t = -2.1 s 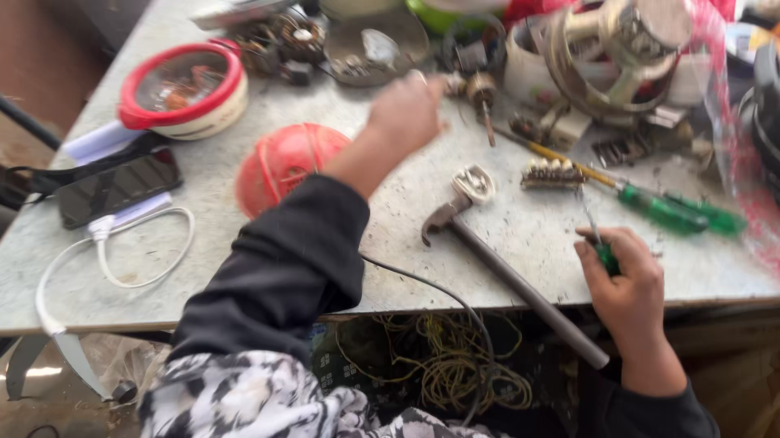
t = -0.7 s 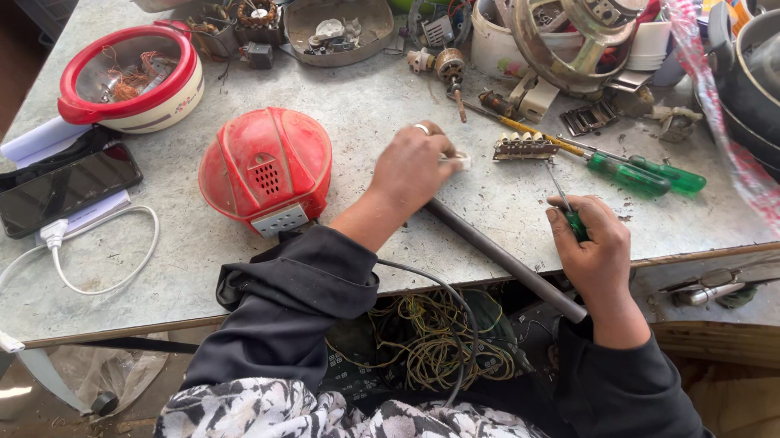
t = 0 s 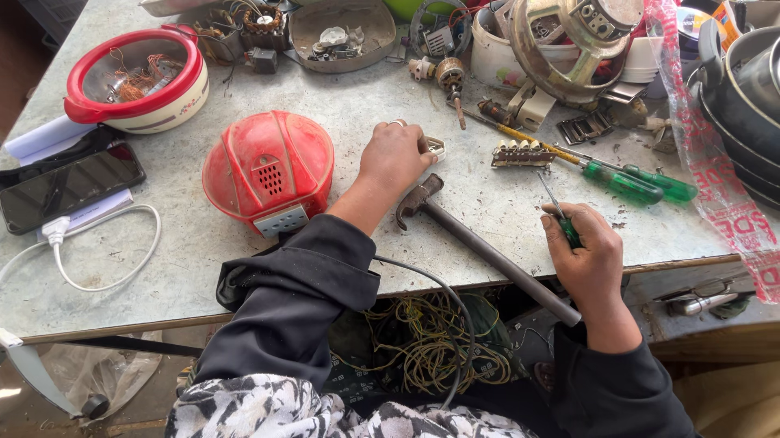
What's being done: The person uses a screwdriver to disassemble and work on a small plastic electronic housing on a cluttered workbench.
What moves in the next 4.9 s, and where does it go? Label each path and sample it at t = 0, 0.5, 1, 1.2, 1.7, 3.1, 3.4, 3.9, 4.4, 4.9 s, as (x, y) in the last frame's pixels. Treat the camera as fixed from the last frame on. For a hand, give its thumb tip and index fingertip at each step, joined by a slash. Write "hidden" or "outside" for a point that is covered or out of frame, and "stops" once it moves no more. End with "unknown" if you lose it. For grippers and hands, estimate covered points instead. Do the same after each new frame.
small green-handled screwdriver: (564, 223) (565, 221) (564, 222) (564, 221) (560, 220) (543, 221) (558, 220) (531, 204) stops
small metal plug pin: hidden hidden hidden (444, 119) (411, 86) (513, 168) (518, 200) (643, 198) (628, 301) hidden
left hand: (436, 162)/(421, 154) (436, 157)/(416, 148) (436, 156)/(425, 149) (441, 127)/(435, 117) (394, 91)/(409, 84) (498, 175)/(507, 158) (506, 207)/(513, 192) (490, 197)/(495, 178) (456, 148)/(457, 131) (398, 96)/(393, 79)
right hand: (546, 218)/(549, 210) (548, 219)/(552, 210) (548, 220)/(551, 211) (549, 220)/(553, 209) (546, 218)/(550, 208) (520, 216)/(533, 171) (523, 213)/(529, 189) (658, 214)/(669, 199) (641, 304)/(639, 297) (540, 275)/(537, 267)

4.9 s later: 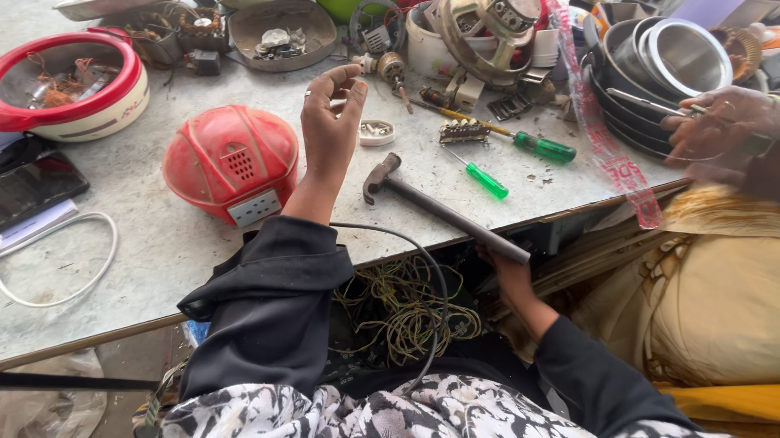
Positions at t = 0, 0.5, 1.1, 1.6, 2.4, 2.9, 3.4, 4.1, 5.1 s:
left hand: (364, 85)/(357, 71) (372, 103)/(371, 92) (372, 114)/(365, 107) (357, 298)/(318, 217) (181, 300)/(137, 276) outside outside outside (164, 296)/(142, 283)
right hand: (490, 247)/(487, 241) (470, 235)/(475, 230) (491, 266)/(494, 261) (544, 260)/(536, 257) (584, 248)/(584, 245) (565, 255)/(560, 254) (581, 248)/(577, 246) (590, 247)/(583, 238) (399, 149)/(390, 134)

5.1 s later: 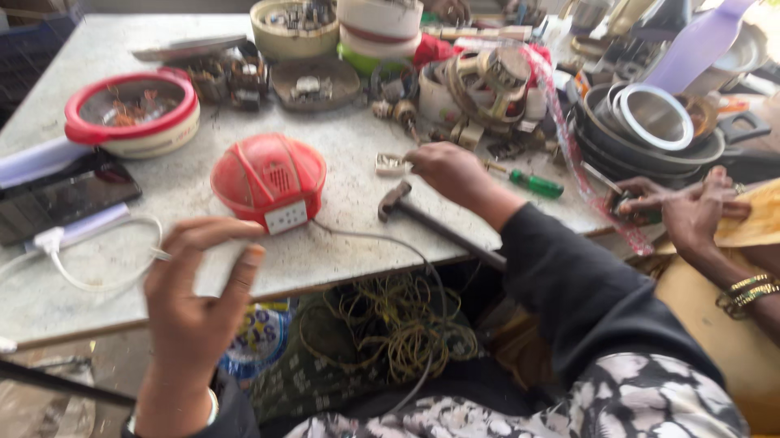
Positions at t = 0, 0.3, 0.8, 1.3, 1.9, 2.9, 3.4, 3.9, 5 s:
tangled bundle of yellow wires: (396, 335) (396, 335) (396, 335) (396, 335) (396, 335) (450, 325) (422, 409) outside outside
gray power cable: (433, 270) (433, 270) (433, 270) (433, 270) (433, 270) (515, 273) (507, 296) (506, 355) (454, 317)
left hand: (256, 248)/(246, 235) (335, 236)/(334, 226) (348, 251)/(347, 241) (346, 248)/(345, 240) (340, 255)/(337, 252) (209, 320)/(256, 339) outside outside outside/(406, 416)
right hand: (413, 173)/(407, 161) (390, 159)/(387, 151) (389, 172)/(385, 157) (393, 173)/(386, 159) (427, 181)/(421, 162) (527, 301)/(511, 283) (542, 339)/(518, 319) (518, 371)/(496, 347) (469, 405)/(458, 389)

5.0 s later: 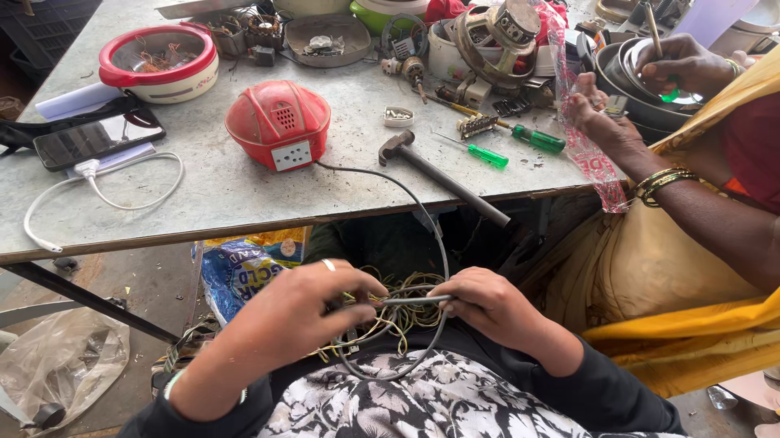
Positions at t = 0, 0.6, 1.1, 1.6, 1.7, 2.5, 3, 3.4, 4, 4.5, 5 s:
tangled bundle of yellow wires: (388, 314) (388, 314) (388, 314) (388, 314) (388, 314) (388, 314) (388, 314) (388, 314) (388, 314) (387, 286) (380, 287)
gray power cable: (439, 243) (444, 238) (445, 239) (446, 238) (445, 239) (442, 239) (442, 236) (442, 236) (443, 236) (440, 238) (446, 228)
left hand: (372, 317)/(378, 297) (350, 277)/(352, 263) (348, 272)/(344, 259) (345, 268)/(343, 252) (345, 268)/(344, 252) (341, 264)/(344, 251) (347, 266)/(344, 253) (367, 281)/(362, 263) (368, 304)/(382, 278) (377, 338)/(386, 314) (380, 333)/(389, 272)
right hand: (443, 310)/(434, 295) (462, 291)/(453, 277) (466, 288)/(455, 273) (464, 287)/(455, 273) (462, 287)/(454, 273) (447, 301)/(438, 284) (453, 289)/(446, 277) (449, 298)/(441, 284) (434, 315)/(420, 296) (406, 355)/(383, 327) (422, 316)/(409, 304)

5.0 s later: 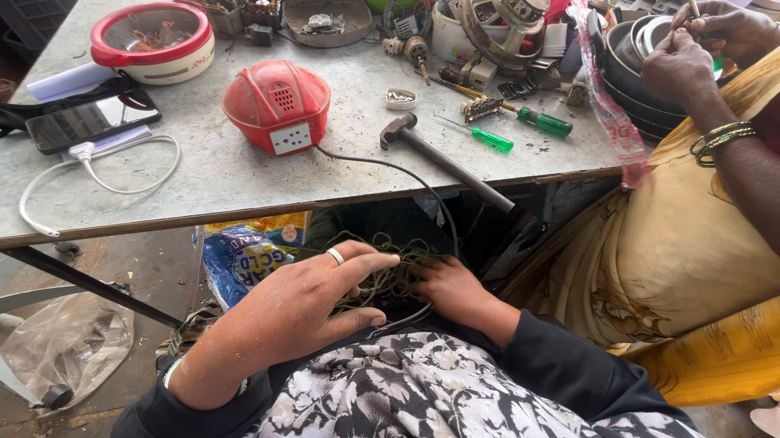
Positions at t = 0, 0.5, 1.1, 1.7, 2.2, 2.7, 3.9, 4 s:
white plug plate with holes: (319, 21) (319, 21) (319, 21) (319, 21) (319, 21) (319, 21) (338, 24) (338, 15)
tangled bundle of yellow wires: (380, 274) (370, 283) (366, 238) stops
left hand: (381, 321)/(390, 259) (298, 275)/(303, 156) (263, 149)/(266, 128) (297, 180)/(290, 163) (299, 189)/(297, 179) (311, 209)/(306, 198) unknown
right hand: (422, 302)/(410, 290) (437, 316)/(402, 291) (412, 97)/(406, 73) (388, 90)/(383, 53) (451, 54)/(448, 45) (324, 41)/(323, 34) (360, 32)/(357, 32) (360, 27)/(358, 25)

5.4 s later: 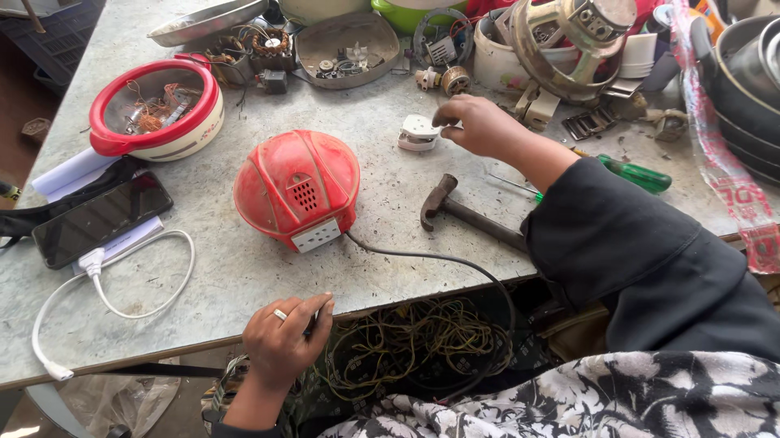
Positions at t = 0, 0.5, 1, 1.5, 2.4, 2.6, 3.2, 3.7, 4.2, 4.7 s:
white plug plate with holes: (420, 125) (417, 124) (432, 102) (440, 104) (426, 100) (441, 88) (503, 61) (481, 56) (392, 181) (431, 88)
right hand: (440, 133)/(435, 123) (429, 134)/(428, 104) (439, 93)/(427, 86) (431, 113)/(423, 95) (418, 111)/(408, 97) (430, 81)/(427, 83) (517, 34)/(495, 54) (494, 31)/(478, 49) (393, 149)/(383, 165) (439, 74)/(433, 80)

